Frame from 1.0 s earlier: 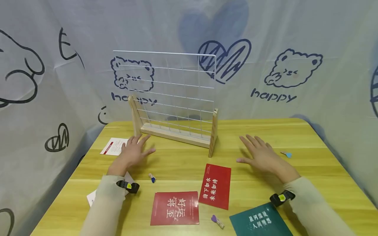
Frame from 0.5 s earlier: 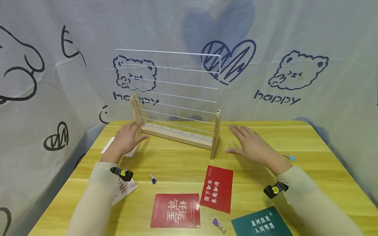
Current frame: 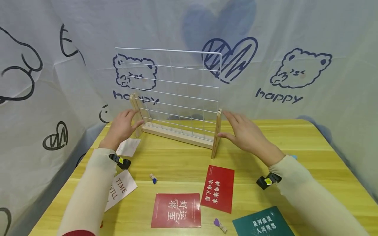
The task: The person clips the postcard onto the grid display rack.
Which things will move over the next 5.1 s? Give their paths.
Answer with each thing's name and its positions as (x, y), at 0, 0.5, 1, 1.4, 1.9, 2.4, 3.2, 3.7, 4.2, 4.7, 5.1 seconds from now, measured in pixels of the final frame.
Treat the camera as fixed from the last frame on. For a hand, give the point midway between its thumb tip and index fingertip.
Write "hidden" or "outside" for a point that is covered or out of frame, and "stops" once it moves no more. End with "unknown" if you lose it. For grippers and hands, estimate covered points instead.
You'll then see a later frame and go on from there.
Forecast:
white wire grid rack with wooden base: (175, 98) (175, 98) (175, 98) (175, 98) (175, 98) (176, 99) (184, 103) (191, 105) (201, 108) (210, 112) (213, 116)
left hand: (142, 116) (131, 106) (130, 96) (136, 100) (137, 99) (138, 98) (141, 103) (144, 108) (150, 113) (156, 120) (158, 125)
right hand: (218, 123) (214, 117) (213, 116) (214, 116) (215, 114) (216, 115) (228, 116) (237, 118) (248, 120) (260, 122) (267, 125)

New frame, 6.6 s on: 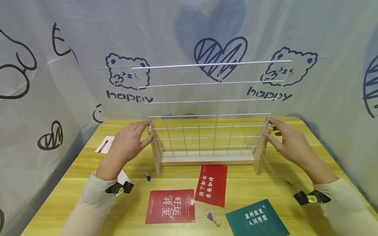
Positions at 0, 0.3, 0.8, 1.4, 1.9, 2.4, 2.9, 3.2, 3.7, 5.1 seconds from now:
dark green postcard: (256, 221) (256, 221) (256, 221) (256, 221) (256, 221) (256, 221) (256, 221) (256, 220) (255, 220) (254, 213)
left hand: (152, 129) (152, 130) (153, 136) (153, 146) (151, 159) (151, 171) (153, 178) (154, 179) (152, 178) (154, 175)
right hand: (261, 127) (263, 128) (264, 133) (267, 138) (261, 161) (258, 186) (257, 199) (256, 203) (255, 205) (255, 195)

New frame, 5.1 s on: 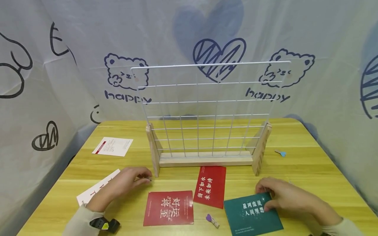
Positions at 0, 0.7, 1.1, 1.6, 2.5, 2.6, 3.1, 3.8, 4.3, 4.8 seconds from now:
dark green postcard: (253, 214) (248, 200) (245, 190) (245, 180) (244, 154) (244, 152) (244, 141) (246, 122) (246, 111) (247, 102)
wooden clip with dark blue heart: hidden (156, 173) (159, 170) hidden hidden hidden hidden hidden hidden (232, 89)
left hand: (152, 176) (157, 171) (161, 169) (169, 165) (183, 147) (184, 144) (198, 132) (212, 110) (222, 98) (233, 86)
right hand: (254, 196) (254, 180) (253, 173) (252, 164) (255, 142) (256, 140) (257, 130) (261, 112) (262, 101) (263, 93)

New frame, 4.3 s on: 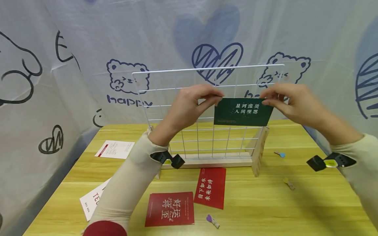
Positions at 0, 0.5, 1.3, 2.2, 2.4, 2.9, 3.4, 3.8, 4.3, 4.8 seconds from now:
dark green postcard: (243, 112) (244, 104) (243, 101) (233, 98) stops
wooden clip with dark blue heart: hidden (227, 91) (240, 82) (232, 78) stops
left hand: (218, 100) (229, 89) (241, 79) (232, 73) (233, 72) (232, 74) (232, 75) (232, 76) stops
right hand: (258, 103) (259, 94) (258, 88) (248, 87) stops

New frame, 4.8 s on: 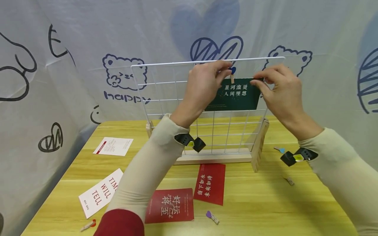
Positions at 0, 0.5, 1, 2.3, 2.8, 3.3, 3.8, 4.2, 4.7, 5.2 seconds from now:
bright red postcard with two lines of white text: (210, 184) (210, 184) (210, 184) (210, 184) (210, 184) (210, 184) (210, 184) (209, 184) (214, 186) (217, 187)
left hand: (229, 72) (231, 78) (232, 91) (216, 144) (209, 159) (207, 171) (208, 181) (211, 186) (213, 193) (217, 193)
right hand: (249, 81) (251, 81) (256, 81) (263, 105) (268, 121) (272, 138) (274, 149) (275, 156) (275, 164) (274, 172)

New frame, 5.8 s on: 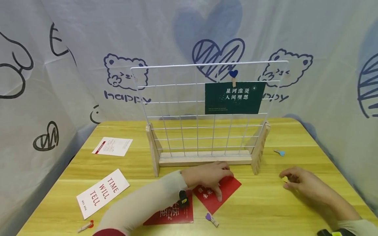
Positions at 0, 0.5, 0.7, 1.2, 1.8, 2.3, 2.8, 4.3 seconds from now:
bright red postcard with two lines of white text: (217, 191) (219, 191) (220, 190) (221, 183) (220, 172) (214, 161) (209, 154) (189, 126)
wooden clip with yellow heart: (286, 180) (286, 181) (286, 180) (285, 179) (288, 172) (288, 165) (286, 156) (262, 119)
left hand: (225, 184) (226, 185) (228, 185) (226, 179) (223, 159) (210, 149) (200, 147) (182, 120)
right hand: (275, 178) (276, 177) (276, 177) (275, 176) (277, 170) (278, 162) (276, 155) (256, 120)

